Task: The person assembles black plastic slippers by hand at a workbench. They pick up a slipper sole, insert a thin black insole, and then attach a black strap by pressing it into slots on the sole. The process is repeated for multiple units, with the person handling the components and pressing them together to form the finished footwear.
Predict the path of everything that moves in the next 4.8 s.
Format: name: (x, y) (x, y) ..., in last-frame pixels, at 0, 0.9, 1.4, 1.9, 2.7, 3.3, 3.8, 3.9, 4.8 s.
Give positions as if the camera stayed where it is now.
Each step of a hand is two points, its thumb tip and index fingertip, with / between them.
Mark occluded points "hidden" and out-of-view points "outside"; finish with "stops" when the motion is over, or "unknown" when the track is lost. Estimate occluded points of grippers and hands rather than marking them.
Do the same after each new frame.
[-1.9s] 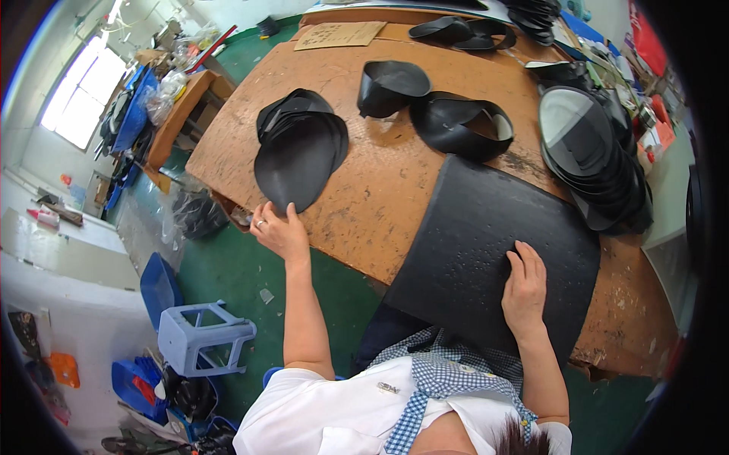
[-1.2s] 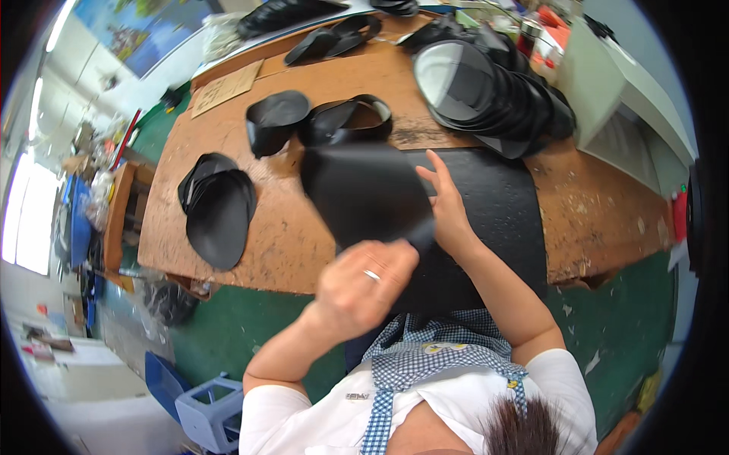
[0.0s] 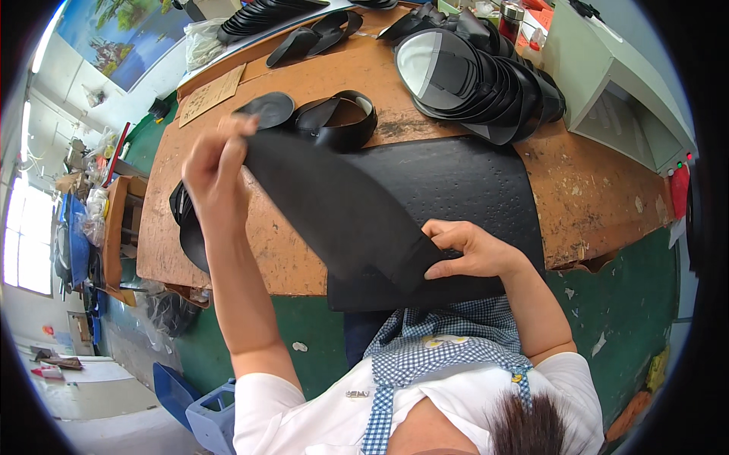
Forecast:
thin black slipper lining (insole): (339, 216) (422, 163) (444, 196) (427, 227) (362, 220) (371, 215) (367, 211) (367, 210) (357, 209)
black slipper upper with white toe patch: (335, 119) (335, 119) (335, 119) (325, 126) (383, 205) (391, 213) (391, 213) (391, 212) (386, 200)
left hand: (239, 128)/(247, 128) (395, 205)/(390, 217) (367, 130)/(365, 128) (375, 109)/(367, 126) (384, 270)/(380, 248) (379, 265)/(366, 234) (373, 263)/(367, 240) (373, 263)/(367, 241) (366, 272)/(353, 261)
right hand: (427, 274)/(418, 261) (408, 213)/(407, 204) (435, 251)/(432, 229) (445, 242)/(441, 223) (396, 217)/(385, 211) (395, 243)/(375, 229) (392, 244)/(374, 225) (392, 244)/(374, 224) (402, 239)/(397, 191)

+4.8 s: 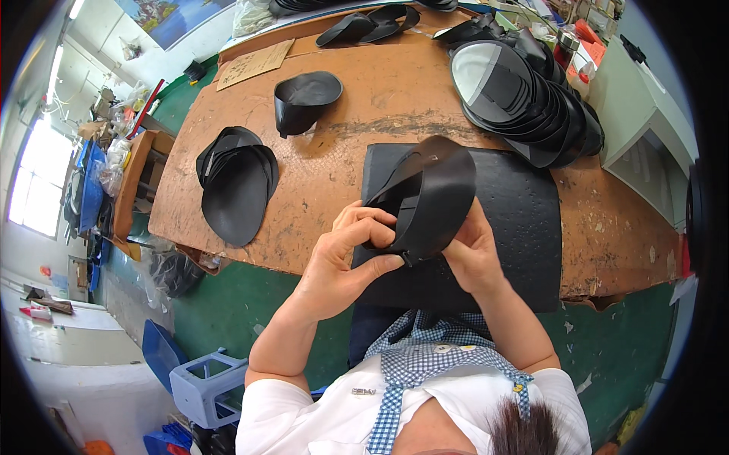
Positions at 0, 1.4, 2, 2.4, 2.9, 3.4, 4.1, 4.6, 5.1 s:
thin black slipper lining (insole): (399, 202) (420, 174) (418, 175) (411, 182) (413, 181) (412, 183) (420, 187) (461, 184) (454, 192)
black slipper upper with white toe patch: (431, 199) (446, 174) (443, 179) (433, 189) (435, 187) (433, 189) (444, 184) (441, 175) (427, 192)
left hand: (399, 267)/(388, 254) (413, 236)/(411, 223) (412, 236)/(406, 221) (416, 242)/(411, 233) (417, 248)/(415, 232) (418, 247)/(415, 229) (426, 246)/(421, 239) (439, 240)/(433, 213) (404, 210)/(404, 197)
right hand: (439, 240)/(441, 192) (440, 203)/(437, 187) (429, 209)/(431, 193) (435, 207)/(431, 204) (430, 212)/(432, 202) (422, 213)/(427, 203) (448, 183)/(452, 172) (448, 253)/(460, 210) (449, 257)/(457, 241)

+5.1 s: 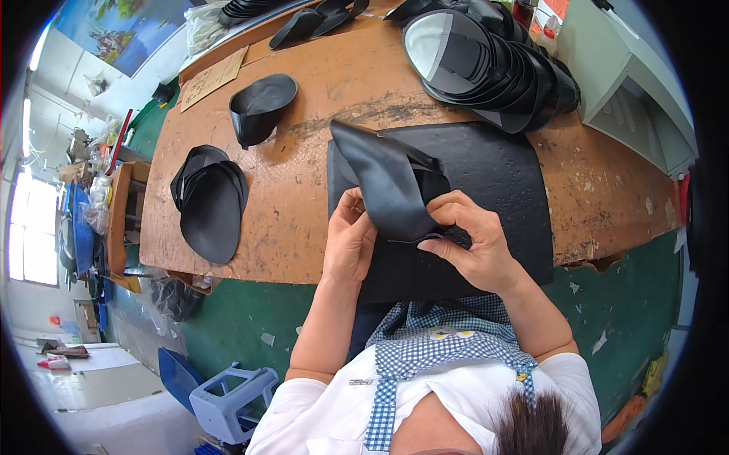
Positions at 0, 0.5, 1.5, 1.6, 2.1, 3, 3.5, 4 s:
thin black slipper lining (insole): (419, 176) (378, 213) (367, 186) (368, 184) (370, 181) (363, 183) stops
black slipper upper with white toe patch: (387, 182) (347, 218) (343, 210) (343, 206) (349, 202) (345, 201) (352, 202) (351, 199)
left hand: (372, 203)/(370, 189) (359, 199)/(367, 190) (354, 239)/(358, 199) (335, 232)/(347, 198) (280, 228)/(334, 204) (355, 232)/(348, 214) (366, 229)/(361, 212) (361, 225)/(356, 215)
right hand: (423, 246)/(429, 228) (395, 290)/(395, 272) (393, 260)/(402, 206) (394, 257)/(403, 204) (393, 261)/(397, 240) (390, 266)/(386, 247) (400, 245)/(405, 243) (402, 242)/(400, 239)

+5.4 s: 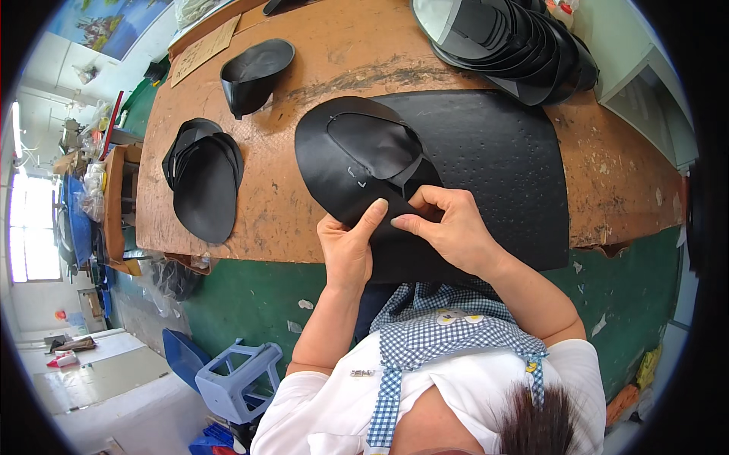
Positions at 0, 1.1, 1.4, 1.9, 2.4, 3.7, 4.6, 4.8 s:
thin black slipper lining (insole): (374, 146) (394, 125) (405, 123) (493, 143) (438, 217) (358, 181) (442, 233) (427, 211)
black slipper upper with white toe patch: (359, 171) (388, 125) (408, 134) (476, 147) (441, 227) (363, 184) (448, 236) (439, 225)
left hand: (382, 208)/(373, 195) (433, 228)/(430, 214) (440, 240)/(449, 230) (408, 243)/(416, 222) (377, 250)/(387, 234) (356, 219)/(348, 199) (396, 184)/(406, 163) (380, 142)/(370, 129)
right hand: (398, 222)/(409, 220) (456, 135)/(442, 155) (465, 154)/(460, 172) (450, 242)/(441, 209) (428, 257)/(419, 228) (454, 228)/(447, 210) (429, 180)/(408, 148) (439, 167)/(433, 151)

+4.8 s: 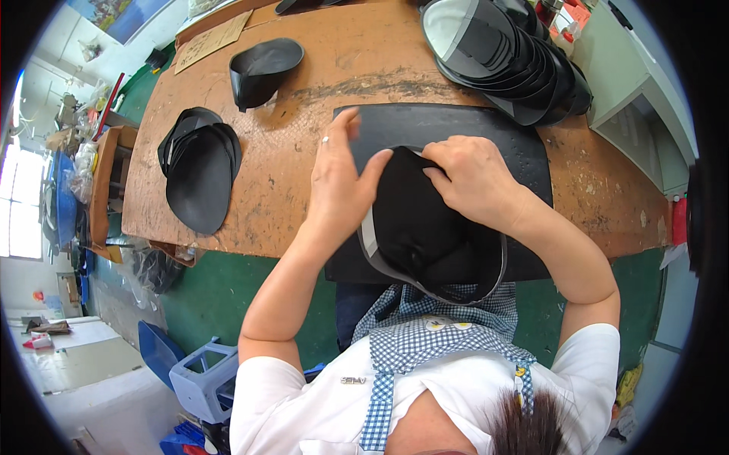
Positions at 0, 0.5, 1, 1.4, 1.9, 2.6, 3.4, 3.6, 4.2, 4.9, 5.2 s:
thin black slipper lining (insole): (419, 216) (390, 279) (429, 230) (440, 225) (432, 230) (419, 227) (423, 231) (423, 230) (424, 230) (423, 234) (402, 264)
black slipper upper with white toe patch: (431, 230) (397, 226) (422, 241) (426, 243) (424, 248) (423, 252) (426, 247) (425, 246) (425, 247) (423, 246) (396, 263)
left hand: (381, 147)/(372, 134) (382, 157)/(376, 166) (385, 163)/(408, 163) (416, 240)/(396, 239) (421, 248)/(411, 243) (385, 205)/(379, 208) (378, 216)/(367, 223) (377, 218)/(365, 226) (377, 218)/(363, 225) (372, 229)/(373, 204) (399, 203)/(406, 175)
right hand: (434, 175)/(429, 159) (433, 301)/(425, 304) (448, 195)/(445, 190) (456, 249)/(441, 221) (437, 227)/(436, 221) (436, 185)/(440, 191) (443, 190)/(452, 197) (437, 188)/(448, 194) (435, 187)/(448, 191) (450, 215)/(444, 208) (433, 241)/(430, 226)

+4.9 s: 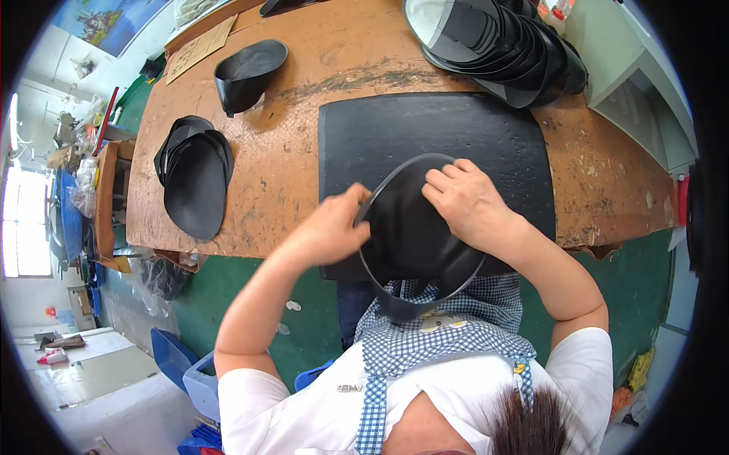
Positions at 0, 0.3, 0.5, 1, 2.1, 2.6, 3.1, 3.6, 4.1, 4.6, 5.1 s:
thin black slipper lining (insole): (419, 227) (398, 258) (398, 258) (394, 255) (393, 235) (404, 199) (423, 177) (416, 187) (410, 203) (419, 199) (425, 183)
black slipper upper with white toe patch: (419, 239) (392, 258) (393, 258) (388, 255) (387, 236) (404, 199) (416, 176) (410, 186) (404, 195) (411, 191) (419, 180)
left hand: (366, 225)/(367, 199) (393, 196)/(399, 168) (370, 211)/(383, 183) (376, 198)/(391, 183) (352, 188)/(345, 173) (363, 153)/(357, 133) (379, 221)/(364, 230) (365, 213)/(357, 235) (331, 194)/(325, 209) (340, 199)/(334, 216) (349, 188)/(328, 192)
right hand: (445, 206)/(439, 200) (428, 234)/(425, 219) (423, 224)/(431, 198) (421, 222)/(419, 216) (393, 255)/(372, 221) (441, 226)/(441, 170) (436, 248)/(417, 221) (401, 254)/(388, 197) (413, 293)/(396, 241) (371, 258)/(359, 201) (427, 248)/(436, 186)

